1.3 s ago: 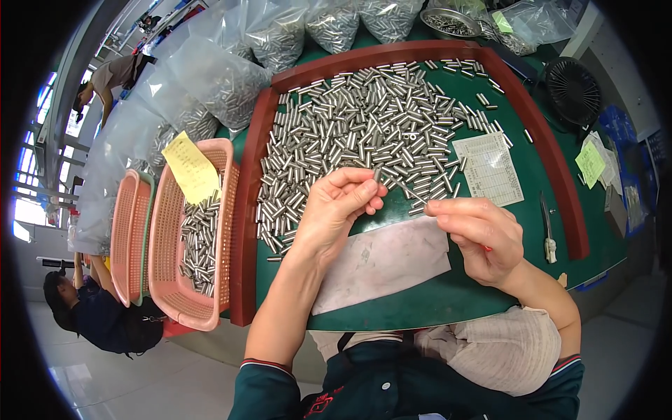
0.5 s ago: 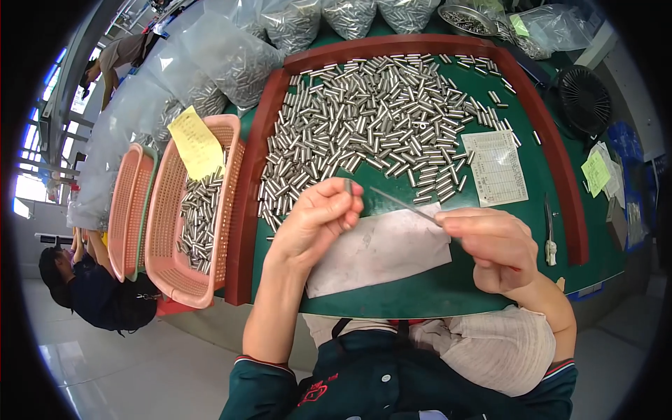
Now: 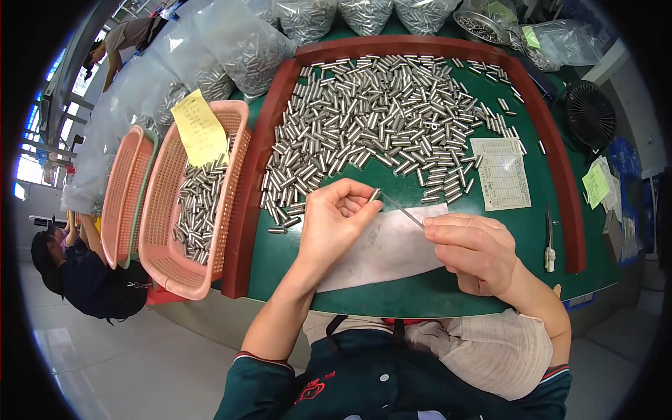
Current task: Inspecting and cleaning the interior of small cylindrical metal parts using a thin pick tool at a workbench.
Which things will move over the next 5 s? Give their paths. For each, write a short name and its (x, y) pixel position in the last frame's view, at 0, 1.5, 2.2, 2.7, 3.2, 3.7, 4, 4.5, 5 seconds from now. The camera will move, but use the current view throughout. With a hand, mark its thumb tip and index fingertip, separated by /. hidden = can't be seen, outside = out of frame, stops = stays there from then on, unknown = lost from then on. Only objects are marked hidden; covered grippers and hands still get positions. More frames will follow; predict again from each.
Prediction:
thin metal pick with red handle: (422, 226) (425, 234) (417, 233) (446, 212) stops
right hand: (441, 253)/(438, 249) (428, 284)/(440, 257) (420, 276)/(436, 260) (472, 226)/(469, 216) (469, 221)/(465, 213) (471, 224)/(467, 217) (472, 225)/(472, 214) (459, 230)/(462, 220) (469, 223)/(468, 215)

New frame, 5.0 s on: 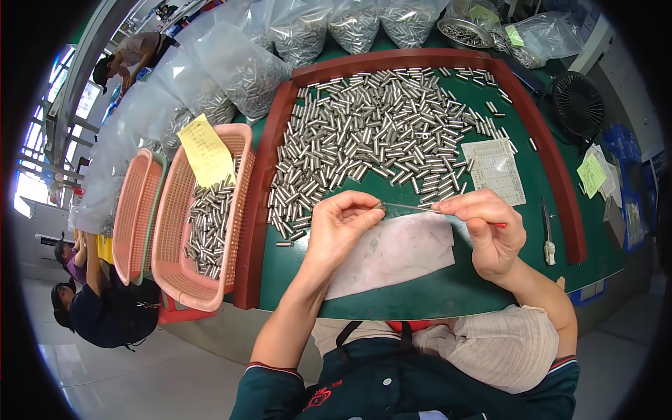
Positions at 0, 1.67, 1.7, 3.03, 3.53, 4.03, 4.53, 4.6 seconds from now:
thin metal pick with red handle: (439, 212) (465, 183) (466, 182) (471, 195) (458, 189) stops
small hollow steel cylinder: (379, 206) (337, 328) (338, 328) (348, 222) (368, 178) (359, 180) (170, 215) hidden
left hand: (375, 213)/(375, 205) (331, 333)/(334, 325) (333, 333)/(335, 325) (339, 222)/(349, 204) (359, 185)/(356, 183) (346, 183)/(347, 183) (175, 217)/(163, 212) (178, 215)/(167, 211)
right hand: (459, 222)/(458, 215) (502, 187)/(477, 176) (503, 187)/(478, 176) (491, 190)/(478, 186) (484, 186)/(472, 185) (479, 188)/(469, 185) stops

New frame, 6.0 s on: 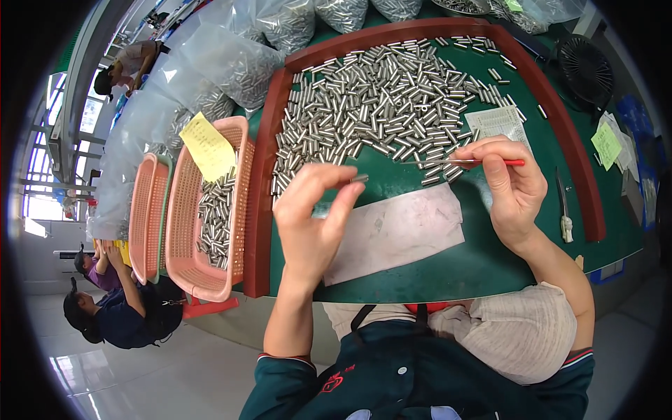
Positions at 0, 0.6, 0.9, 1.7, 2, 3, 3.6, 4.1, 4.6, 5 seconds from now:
thin metal pick with red handle: (460, 161) (464, 160) (459, 195) (422, 204) (415, 209) (419, 211) (423, 209) (420, 206) (421, 208) (416, 220)
small hollow steel cylinder: (359, 180) (366, 178) (370, 177) (378, 183) (381, 184) (378, 188) (366, 175) (370, 176) (382, 183) (369, 174)
left hand: (353, 188)/(347, 175) (356, 228)/(352, 224) (359, 176)/(354, 171) (372, 185)/(367, 183) (378, 193)/(373, 187) (374, 194)/(372, 191) (359, 182)/(356, 177) (358, 176)/(363, 176) (373, 187)/(374, 184) (362, 180)/(362, 176)
right hand: (482, 159)/(473, 154) (487, 154)/(476, 147) (478, 219)/(478, 200) (437, 242)/(439, 220) (421, 242)/(425, 226) (424, 244)/(428, 226) (434, 244)/(433, 231) (432, 231)/(431, 223) (424, 236)/(430, 220) (430, 253)/(431, 238)

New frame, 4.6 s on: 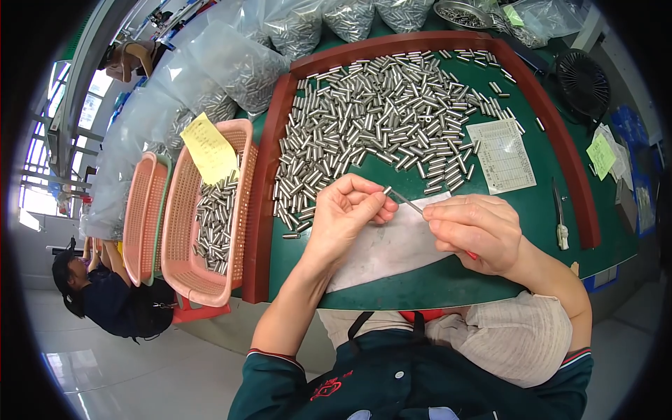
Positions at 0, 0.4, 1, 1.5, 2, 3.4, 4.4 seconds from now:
small hollow steel cylinder: (386, 191) (374, 183) (379, 190) (374, 191) (376, 198) (378, 200) (372, 192)
left hand: (378, 195)/(378, 192) (366, 188)/(366, 184) (369, 193)/(372, 189) (363, 193)/(367, 192) (364, 195)/(369, 194) (365, 193)/(373, 195) (360, 193)/(365, 187)
right hand: (428, 242)/(435, 227) (434, 259)/(436, 244) (436, 243)/(444, 234) (434, 245)/(434, 238) (436, 253)/(441, 242) (444, 238)/(448, 231) (431, 253)/(430, 254)

